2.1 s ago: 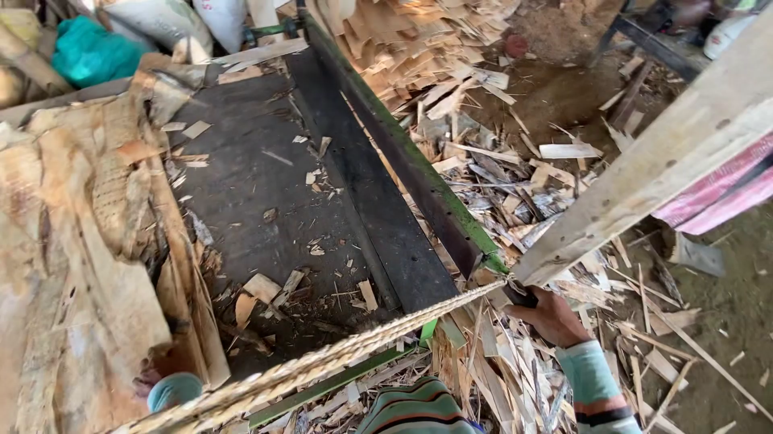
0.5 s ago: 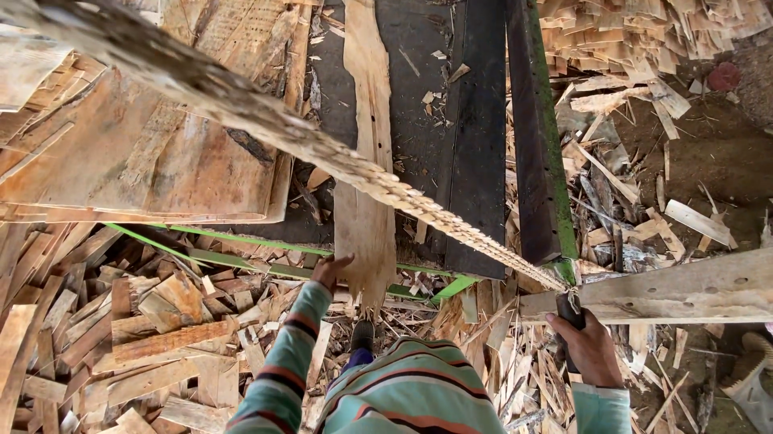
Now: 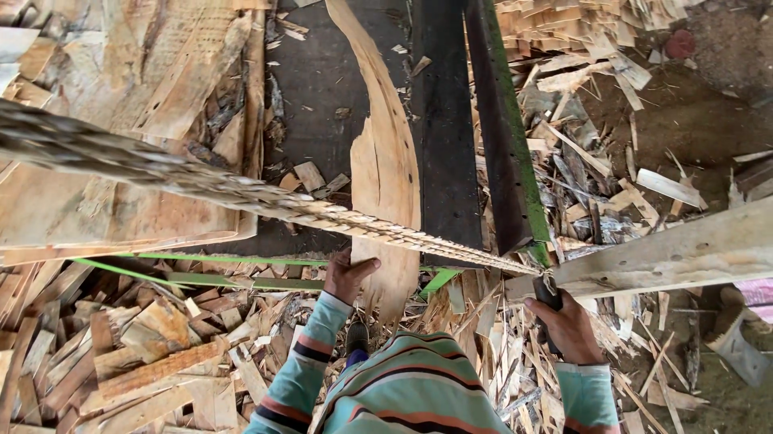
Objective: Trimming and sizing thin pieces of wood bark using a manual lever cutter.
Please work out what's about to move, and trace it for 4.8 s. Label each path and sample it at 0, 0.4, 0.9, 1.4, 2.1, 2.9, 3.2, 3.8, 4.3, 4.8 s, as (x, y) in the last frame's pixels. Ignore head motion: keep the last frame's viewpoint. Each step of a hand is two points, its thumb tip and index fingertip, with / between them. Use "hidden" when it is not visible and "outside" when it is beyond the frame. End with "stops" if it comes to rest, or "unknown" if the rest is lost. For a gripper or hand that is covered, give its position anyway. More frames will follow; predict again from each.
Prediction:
green cutter lever blade with black handle: (505, 127) (501, 127) (498, 133) (504, 139) (504, 139) (496, 135) (501, 130) (492, 135) (483, 148) (498, 139)
long narrow wood veneer strip: (386, 157) (423, 165) (424, 171) (428, 171) (448, 171) (448, 155) (444, 158) (438, 156) (427, 157) (398, 195)
left hand: (376, 264)/(375, 261) (405, 272)/(408, 264) (417, 282)/(416, 274) (419, 299)/(420, 285) (417, 279)/(429, 276) (443, 239)/(440, 233) (436, 229)/(434, 225) (437, 232)/(427, 228) (413, 231)/(414, 229) (361, 308)/(347, 292)
right hand: (528, 299)/(535, 302) (526, 296)/(531, 296) (521, 294)/(525, 294) (502, 299)/(491, 294) (491, 297)/(485, 289) (519, 293)/(524, 280) (530, 282)/(535, 272) (514, 282)/(520, 277) (493, 297)/(507, 289) (520, 295)/(537, 285)

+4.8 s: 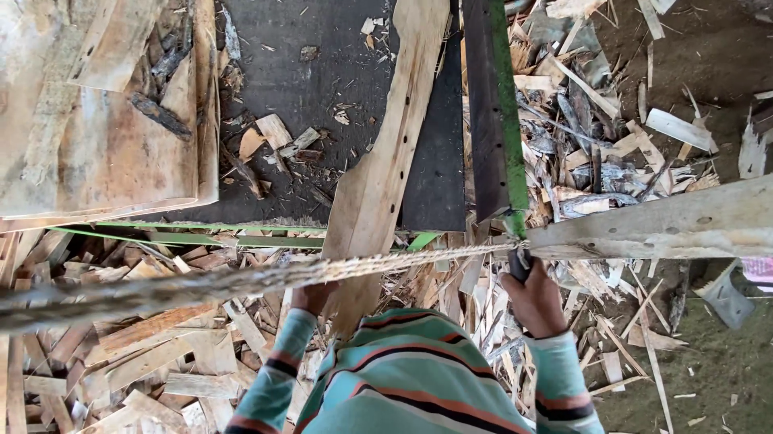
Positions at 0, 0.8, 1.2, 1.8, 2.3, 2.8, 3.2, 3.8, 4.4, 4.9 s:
green cutter lever blade with black handle: (494, 102) (493, 100) (496, 102) (498, 105) (504, 106) (484, 107) (498, 111) (504, 115) (491, 125) (509, 138)
long narrow wood veneer strip: (384, 163) (392, 128) (418, 146) (441, 125) (446, 126) (440, 116) (443, 126) (447, 126) (426, 127) (425, 161)
left hand: (343, 281)/(329, 264) (346, 243)/(346, 223) (391, 256)/(391, 245) (435, 227)/(426, 210) (435, 213)/(426, 195) (430, 216)/(418, 198) (435, 200)/(419, 184) (436, 189)/(425, 178) (400, 208)/(399, 206) (395, 263)/(400, 261)
right hand: (505, 278)/(524, 266) (505, 282)/(526, 271) (508, 287)/(512, 274) (515, 285)/(522, 268) (517, 279)/(523, 261) (480, 279)/(495, 271) (511, 274)/(519, 264) (511, 267)/(517, 257) (499, 277)/(499, 268) (441, 258)/(436, 252)

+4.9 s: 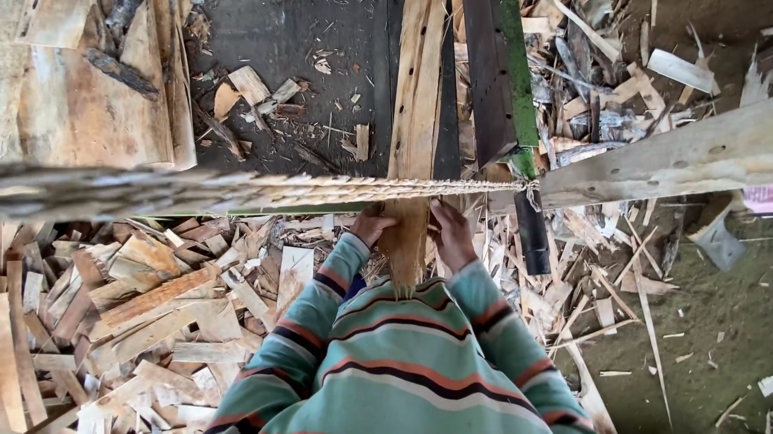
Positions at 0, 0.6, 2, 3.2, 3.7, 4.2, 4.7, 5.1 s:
green cutter lever blade with black handle: (498, 66) (498, 66) (498, 66) (498, 66) (488, 53) (477, 51) (473, 17) (473, 17)
long narrow wood veneer strip: (415, 108) (421, 120) (316, 198) (232, 163) (254, 134) (259, 130) (346, 166) (361, 101)
left hand: (390, 220)/(396, 218) (377, 194)/(391, 189) (173, 249)/(194, 248) (178, 179)/(178, 174) (238, 139)/(235, 141) (255, 131)/(254, 131) (253, 89)/(250, 85) (346, 116)/(349, 129)
right hand: (436, 207)/(431, 203) (436, 204)/(439, 204) (417, 205)/(431, 197) (473, 282)/(466, 263) (514, 228)/(521, 218) (482, 230)/(501, 218) (495, 218)/(505, 197) (432, 225)/(429, 221)

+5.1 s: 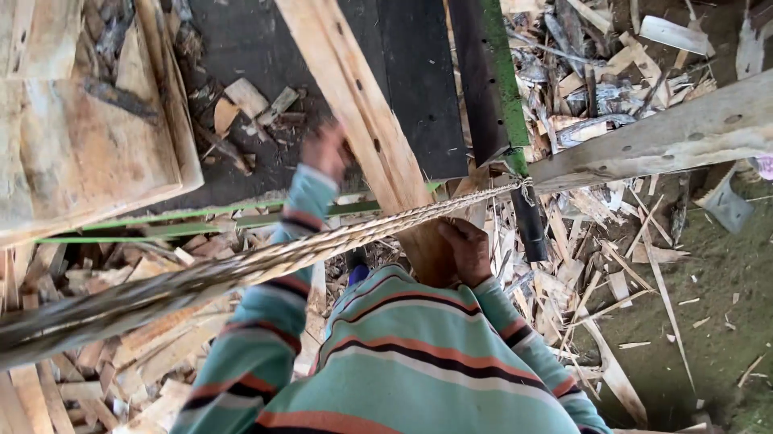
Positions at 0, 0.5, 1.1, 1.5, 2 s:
green cutter lever blade with black handle: (487, 66) (487, 66) (487, 66) (487, 66) (469, 41)
long narrow wood veneer strip: (356, 108) (369, 117) (376, 102) (352, 91) (344, 150)
left hand: (342, 126)/(346, 139) (405, 187)/(396, 172) (380, 176)/(382, 165) (305, 162)/(318, 154) (340, 225)/(360, 226)
right hand: (441, 229)/(438, 224) (496, 237)/(491, 233) (445, 234)/(446, 232) (495, 262)/(490, 253) (572, 209)/(545, 207)

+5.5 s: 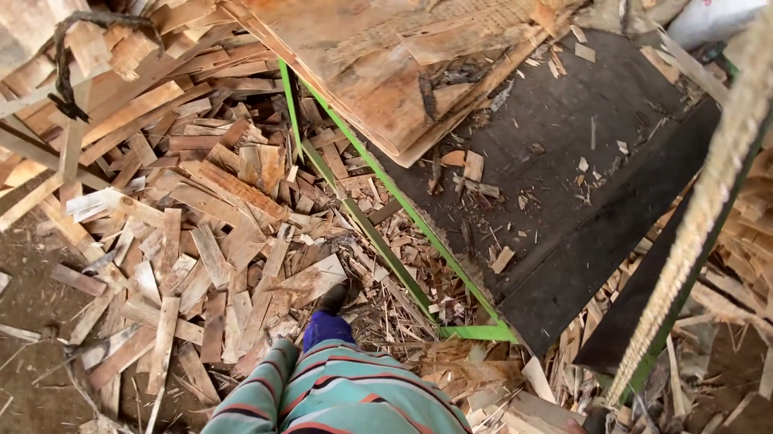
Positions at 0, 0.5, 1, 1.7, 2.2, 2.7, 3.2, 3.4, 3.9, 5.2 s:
wide tapered wood veneer piece: (471, 34) (471, 34) (471, 34) (471, 34) (471, 34) (466, 51) (467, 38) (476, 45) (475, 58) (507, 179)
left hand: (314, 338)/(309, 339) (320, 226)/(315, 222) (352, 120)/(341, 92) (396, 112)/(387, 91) (435, 99)/(422, 74) (432, 104)/(435, 100) (435, 76)/(436, 75) (441, 98)/(438, 105) (437, 126)/(443, 113) (403, 126)/(410, 110)

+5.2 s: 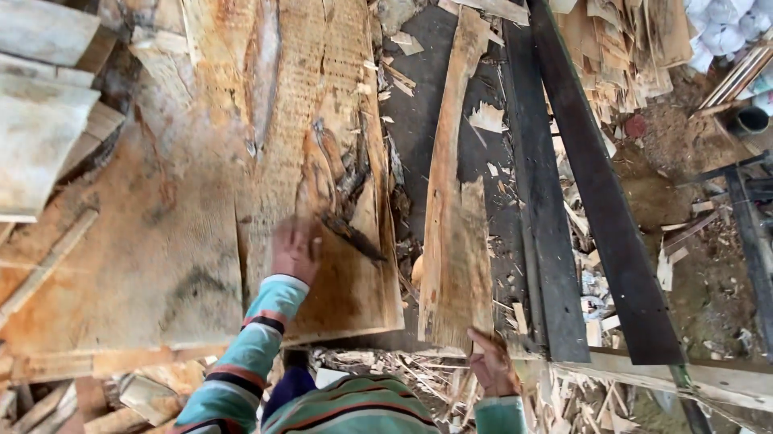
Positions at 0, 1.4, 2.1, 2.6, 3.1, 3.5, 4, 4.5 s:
wide tapered wood veneer piece: (457, 205) (461, 328) (578, 326) (490, 340) (513, 351) (648, 419) (601, 381) (586, 363)
left hand: (318, 242)/(306, 218) (403, 406)/(375, 377) (467, 362)/(486, 350) (417, 404)/(442, 404) outside outside (541, 410)/(527, 388) (529, 425)/(504, 398)
right hand: (483, 334)/(473, 328) (512, 422)/(486, 409) outside outside/(446, 414) outside outside outside/(584, 432) outside/(572, 433)

